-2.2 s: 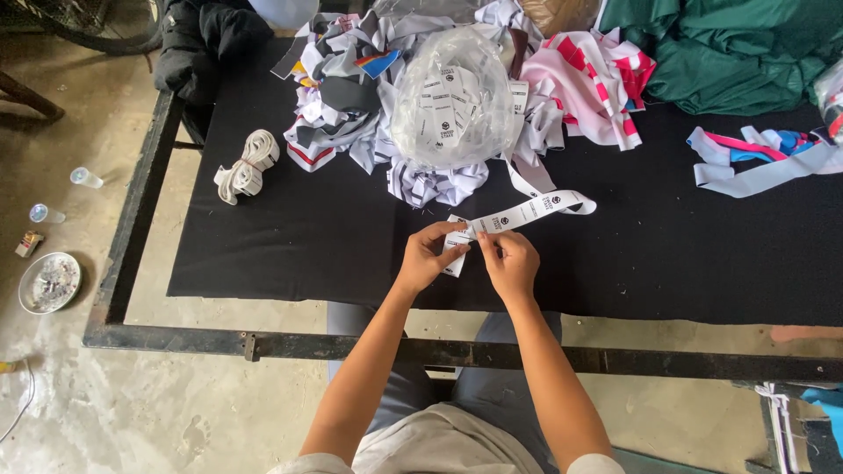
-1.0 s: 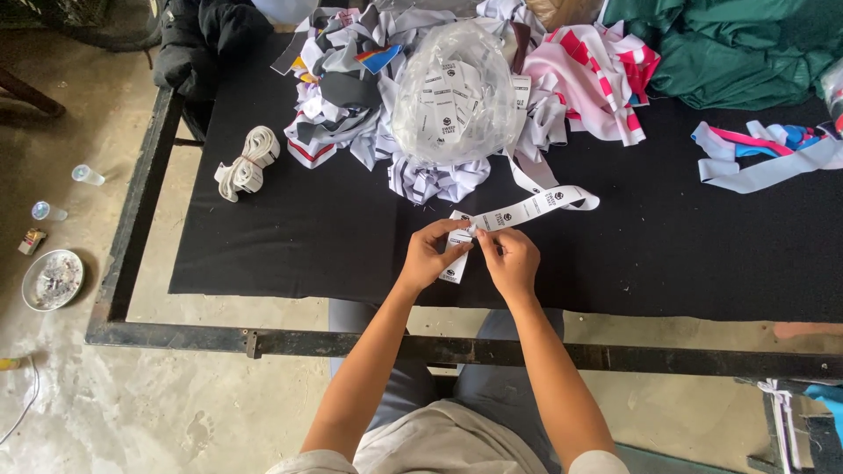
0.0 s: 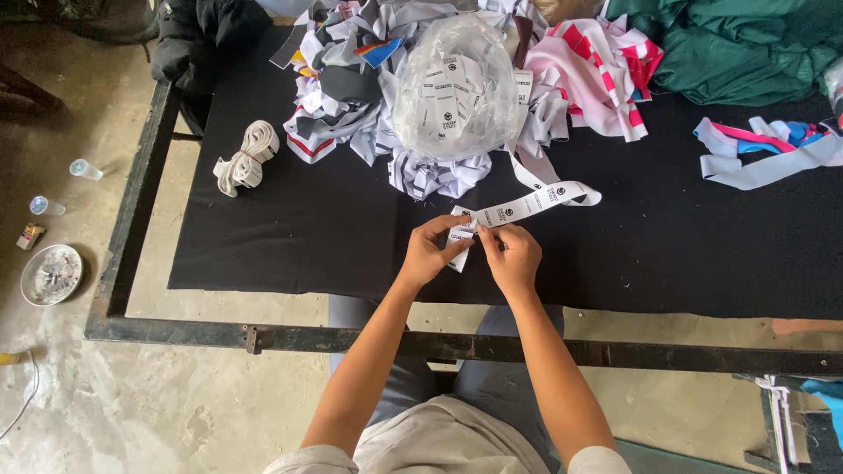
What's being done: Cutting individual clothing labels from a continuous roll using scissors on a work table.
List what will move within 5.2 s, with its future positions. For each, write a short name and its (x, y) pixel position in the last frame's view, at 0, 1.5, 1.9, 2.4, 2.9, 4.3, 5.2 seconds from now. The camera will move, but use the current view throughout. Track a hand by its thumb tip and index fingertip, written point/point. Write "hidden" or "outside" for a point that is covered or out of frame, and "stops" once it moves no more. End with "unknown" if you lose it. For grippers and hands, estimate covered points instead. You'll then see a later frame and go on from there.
long white printed label strip: (540, 200) (541, 199) (541, 198) (540, 199) (539, 200) (548, 191) (530, 183)
small thread snips: hidden hidden hidden hidden (484, 232) (517, 212) (452, 70)
cut white label piece: (460, 240) (459, 243) (459, 242) (460, 242) (455, 234) (480, 227) hidden
left hand: (472, 243)/(470, 219) (475, 245)/(473, 221) (474, 244)/(472, 221) (476, 246)/(474, 223) (465, 240)/(457, 212) (479, 246)/(476, 236) (472, 233)/(473, 225)
right hand: (477, 227)/(485, 238) (472, 227)/(482, 239) (473, 226)/(482, 238) (474, 228)/(482, 239) (491, 223)/(489, 237) (494, 202)/(497, 206) (448, 81)/(462, 53)

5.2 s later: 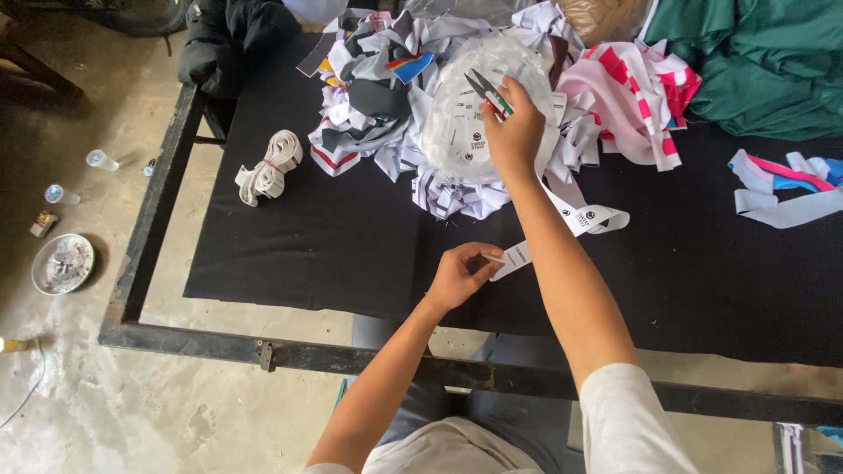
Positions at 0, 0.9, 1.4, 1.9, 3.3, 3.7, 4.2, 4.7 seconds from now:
long white printed label strip: (564, 217) (567, 240) stops
small thread snips: (489, 95) (528, 283) (529, 277) (524, 284) (524, 296) stops
left hand: (499, 264)/(501, 256) (477, 256)/(478, 243) (487, 263)/(487, 246) (481, 261)/(484, 241) (485, 269)/(489, 241) (483, 267)/(490, 254) stops
right hand: (484, 106)/(501, 79) (513, 271)/(515, 259) (516, 266)/(517, 258) (509, 269)/(512, 262) (505, 279)/(514, 252) (510, 276)/(519, 252) stops

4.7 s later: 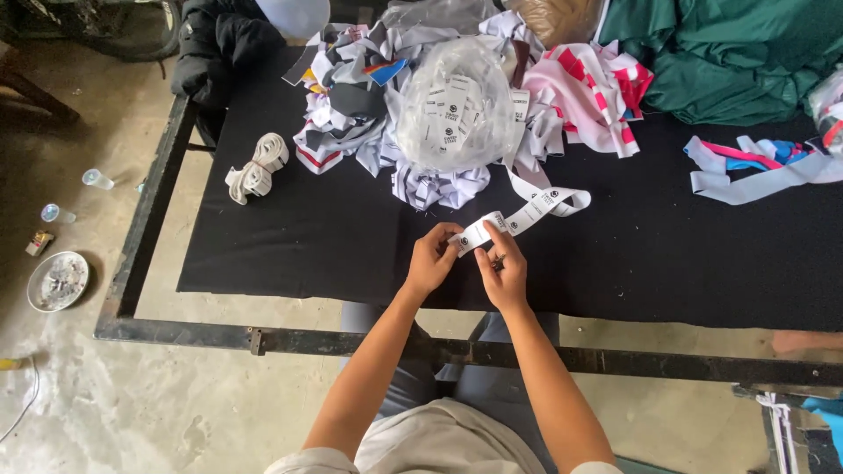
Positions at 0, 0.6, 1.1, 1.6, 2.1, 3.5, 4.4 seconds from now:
long white printed label strip: (532, 211) (524, 212) (505, 212) (515, 212) (487, 223) (526, 234) (498, 217)
small thread snips: (497, 262) (516, 252) (552, 253) (528, 255) (490, 270) (567, 252) (482, 268)
left hand: (455, 244)/(462, 232) (440, 239)/(444, 219) (403, 234)/(401, 213) (434, 229)/(432, 212) (465, 249)/(454, 228) (474, 259)/(467, 263) (462, 241)/(456, 251)
right hand: (481, 248)/(486, 223) (495, 244)/(504, 215) (540, 237)/(552, 212) (508, 243)/(520, 217) (472, 257)/(472, 232) (552, 240)/(573, 227) (465, 259)/(467, 231)

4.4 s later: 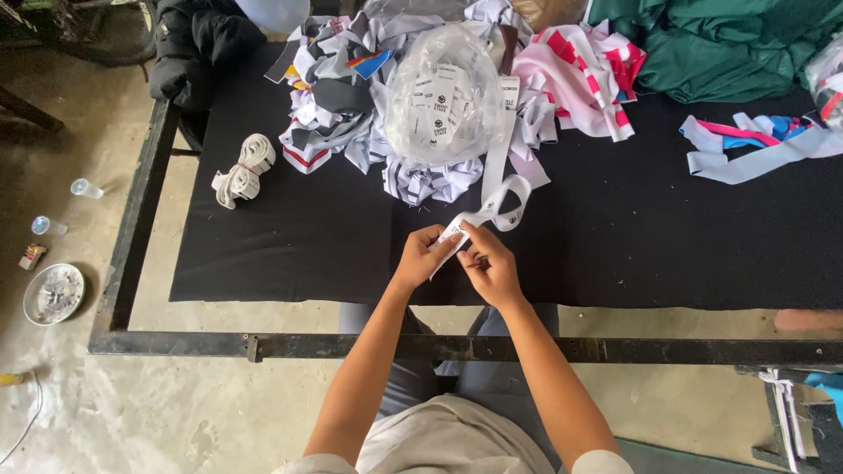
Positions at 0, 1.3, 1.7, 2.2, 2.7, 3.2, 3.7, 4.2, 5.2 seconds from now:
long white printed label strip: (493, 208) (486, 242) (471, 223) (481, 219) (468, 207) (483, 225) (494, 228) (541, 340) (472, 179)
small thread snips: (478, 261) (533, 241) (487, 257) (492, 253) (488, 256) (538, 237) (555, 240) (591, 345) (442, 238)
left hand: (457, 234)/(451, 244) (447, 230)/(439, 208) (449, 230)/(462, 235) (445, 229)/(446, 228) (448, 233)/(440, 217) (459, 246)/(459, 232) (444, 221)/(452, 227) (446, 225)/(460, 228) (434, 227)/(446, 216)
right hand: (461, 252)/(462, 224) (509, 244)/(493, 228) (459, 274)/(443, 262) (464, 263)/(451, 247) (462, 265)/(449, 245) (508, 237)/(497, 209) (540, 238)/(521, 210) (524, 277)/(495, 271) (425, 239)/(403, 196)

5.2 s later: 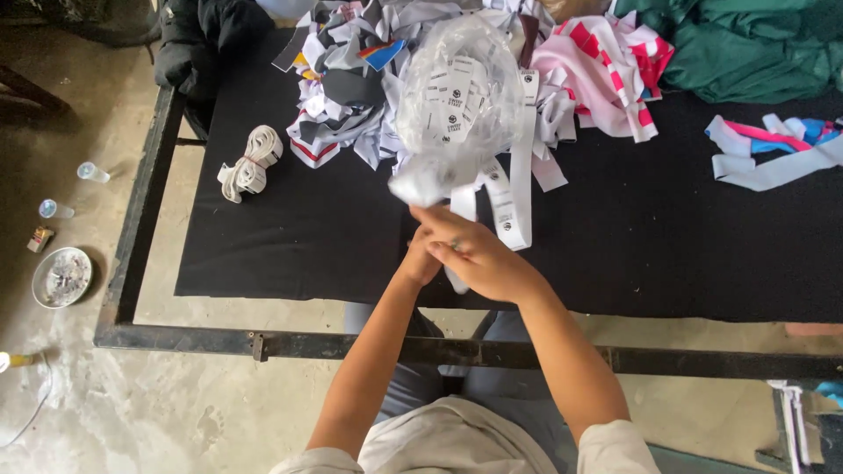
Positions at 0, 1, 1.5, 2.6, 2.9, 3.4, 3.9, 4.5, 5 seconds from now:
long white printed label strip: (487, 184) (461, 219) (474, 226) (479, 217) (494, 209) (491, 234) (503, 230) stops
small thread snips: (454, 245) (505, 254) (507, 262) (542, 240) (595, 243) (512, 250) (452, 287) (465, 273) (456, 292)
left hand: (444, 227)/(457, 215) (489, 255)/(491, 212) (469, 233)/(468, 231) (439, 231)/(432, 198) (373, 222)/(374, 197) (429, 235)/(438, 214) (438, 235)/(438, 230) (444, 233)/(440, 240) (456, 234)/(449, 242)
right hand: (436, 246)/(414, 201) (506, 243)/(489, 240) (495, 238)/(510, 215) (521, 232)/(524, 205) (577, 226)/(596, 202) (509, 235)/(508, 226) (459, 274)/(444, 243) (469, 260)/(468, 228) (463, 274)/(444, 240)

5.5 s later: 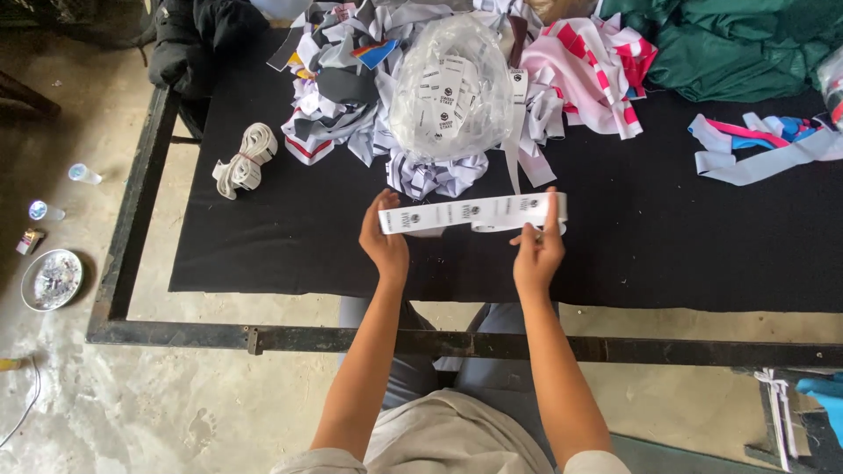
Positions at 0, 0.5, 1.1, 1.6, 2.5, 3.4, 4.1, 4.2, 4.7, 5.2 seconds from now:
long white printed label strip: (487, 211) (514, 235) (548, 233) (550, 232) (552, 231) (524, 215) (517, 217) stops
small thread snips: (536, 236) (606, 253) (443, 299) (441, 284) (451, 276) (567, 243) (523, 244) (498, 244) (486, 254) (491, 252)
left hand: (383, 205)/(389, 191) (324, 222)/(341, 201) (419, 213)/(417, 193) (422, 214)/(418, 188) (435, 220)/(432, 187) (393, 213)/(400, 219) (401, 202)/(413, 205) (430, 209)/(434, 214) (458, 227)/(450, 214) (470, 236)/(465, 225)
right hand: (531, 228)/(555, 194) (603, 239)/(654, 233) (445, 277)/(424, 253) (441, 273)/(431, 236) (448, 262)/(451, 221) (552, 226)/(610, 200) (519, 228)/(524, 208) (488, 232)/(497, 212) (469, 249)/(467, 217) (478, 242)/(480, 212)

